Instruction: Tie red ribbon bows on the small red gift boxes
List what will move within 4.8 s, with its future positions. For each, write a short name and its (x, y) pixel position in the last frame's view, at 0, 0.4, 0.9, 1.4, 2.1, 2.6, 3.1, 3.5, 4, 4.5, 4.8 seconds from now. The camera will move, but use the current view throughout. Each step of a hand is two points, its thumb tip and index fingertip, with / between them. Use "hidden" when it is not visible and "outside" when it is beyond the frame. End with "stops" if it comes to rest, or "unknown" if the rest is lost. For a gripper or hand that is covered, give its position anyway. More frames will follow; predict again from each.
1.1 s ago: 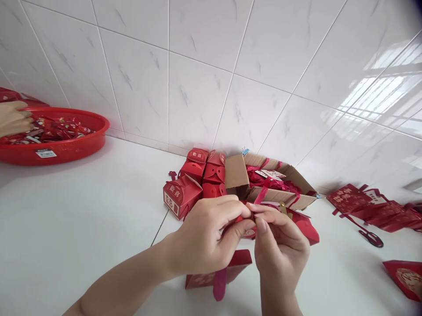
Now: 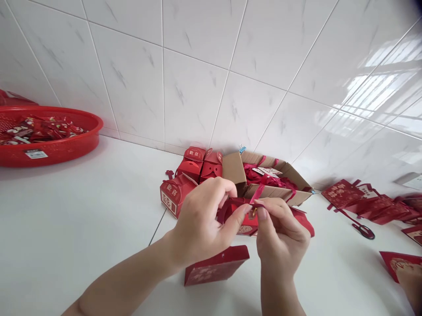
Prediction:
dark red handle strap: (239, 203) (241, 192) (242, 223) (239, 225) (240, 229) (247, 204) (264, 202) (258, 200) (250, 197) (243, 193) (237, 201)
red floral gift box with gold characters: (215, 267) (215, 267) (215, 267) (215, 267) (215, 267) (215, 267) (218, 246) (230, 211) (230, 213) (235, 212) (237, 212)
left hand: (242, 206)/(238, 210) (243, 213)/(249, 218) (246, 223)/(239, 238) (235, 218)/(235, 232) (235, 219)/(236, 233) (233, 218)/(234, 219) (208, 234)/(216, 230) (227, 183)/(214, 141) (234, 191)/(228, 186) (238, 198)/(234, 197) (239, 207)/(237, 210)
right hand: (256, 211)/(256, 205) (249, 211)/(253, 201) (257, 224)/(259, 187) (244, 230)/(248, 226) (241, 233)/(248, 234) (255, 224)/(256, 222) (268, 217)/(271, 217) (255, 242)/(255, 244) (248, 213)/(247, 213) (248, 206)/(245, 205) (252, 208)/(263, 204)

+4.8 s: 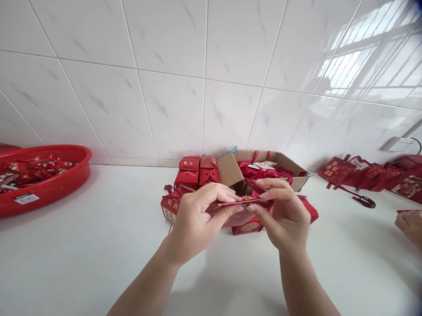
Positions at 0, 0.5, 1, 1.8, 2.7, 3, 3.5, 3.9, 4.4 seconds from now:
dark red handle strap: (234, 202) (218, 186) hidden hidden hidden (239, 202) (216, 197) (208, 190) (208, 208)
red floral gift box with gold characters: (234, 212) (235, 195) (230, 185) (237, 176) (240, 179) (232, 183) (225, 203) (217, 222) (218, 231)
left hand: (237, 207)/(236, 210) (227, 191)/(225, 190) (243, 221)/(243, 223) (249, 202)/(241, 182) (250, 217)/(258, 215) (231, 212)/(233, 221) (204, 200)/(199, 210) (190, 186)/(186, 192) (211, 193)/(218, 193)
right hand: (250, 205)/(258, 199) (254, 186)/(259, 192) (264, 178)/(264, 187) (263, 176)/(261, 173) (267, 174)/(265, 182) (262, 177)/(261, 182) (253, 186)/(255, 193) (241, 196)/(247, 201) (230, 225)/(233, 224)

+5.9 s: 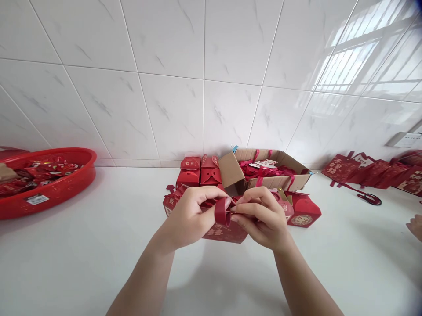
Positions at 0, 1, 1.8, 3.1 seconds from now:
dark red handle strap: (222, 212) (227, 218) (226, 226) (227, 214)
left hand: (227, 203)/(232, 217) (232, 218)/(239, 209) (229, 223)/(243, 223) (235, 214)/(236, 213)
right hand: (237, 213)/(234, 214) (246, 216)/(246, 216) (243, 222)/(247, 204) (246, 216)/(248, 221)

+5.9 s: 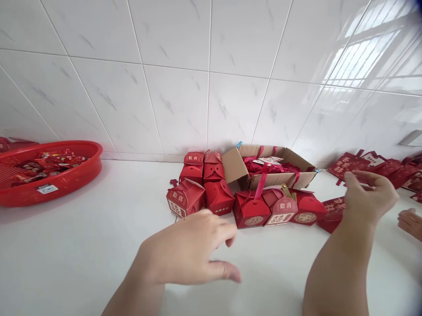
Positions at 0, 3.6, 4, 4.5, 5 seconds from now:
small red gift box with cord handle: (185, 198) hidden (216, 239) (227, 236) (225, 238)
red satin ribbon: (260, 185) (262, 255) (270, 260) (270, 258) (266, 256)
right hand: (337, 171)/(345, 171) (232, 210)/(237, 208) (241, 222)/(244, 220) (242, 208)/(242, 212) (228, 220)/(237, 227)

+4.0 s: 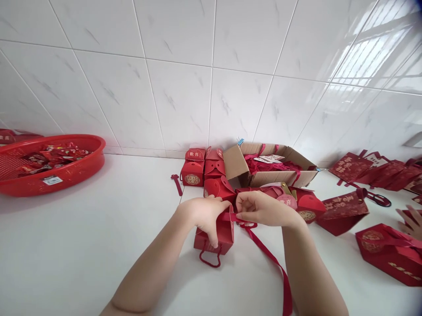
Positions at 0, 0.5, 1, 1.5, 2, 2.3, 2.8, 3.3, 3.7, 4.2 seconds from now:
small red gift box with cord handle: (215, 233) (225, 229) stops
red satin ribbon: (267, 252) (267, 251) (263, 248) (262, 246) (263, 246) (262, 246) (263, 246) (261, 244) (262, 245) (260, 248)
left hand: (218, 253)/(228, 214) (222, 231)/(218, 209) (208, 226)/(201, 218) (206, 224)/(199, 219) (209, 224)/(200, 220) (209, 224)/(200, 220) (207, 221)/(200, 222) (210, 212)/(201, 212) (206, 196)/(199, 199) (207, 183)/(204, 196)
right hand: (240, 217)/(243, 215) (242, 204)/(242, 208) (228, 215)/(236, 221) (219, 215)/(225, 221) (218, 214)/(223, 220) (220, 215)/(224, 221) (218, 217)/(220, 222) (218, 215)/(219, 219) (240, 199)/(236, 196) (258, 217)/(258, 220)

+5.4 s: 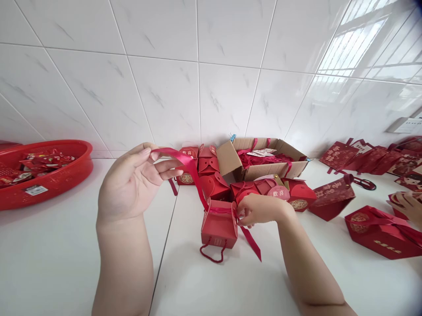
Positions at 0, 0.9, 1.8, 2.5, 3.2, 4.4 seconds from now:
small red gift box with cord handle: (220, 225) (218, 225) (214, 230) (209, 219) (208, 219) (227, 243)
red satin ribbon: (196, 180) (190, 194) (195, 172) (202, 167) (207, 172) (224, 189)
left hand: (153, 150)/(157, 158) (146, 146)/(157, 155) (195, 143)/(197, 138) (202, 141)/(185, 133) (212, 144)/(193, 135) (236, 158)/(209, 151)
right hand: (245, 216)/(251, 219) (278, 193)/(276, 195) (257, 159)/(254, 163) (249, 158)/(253, 161) (258, 156)/(258, 161) (260, 163)/(257, 167)

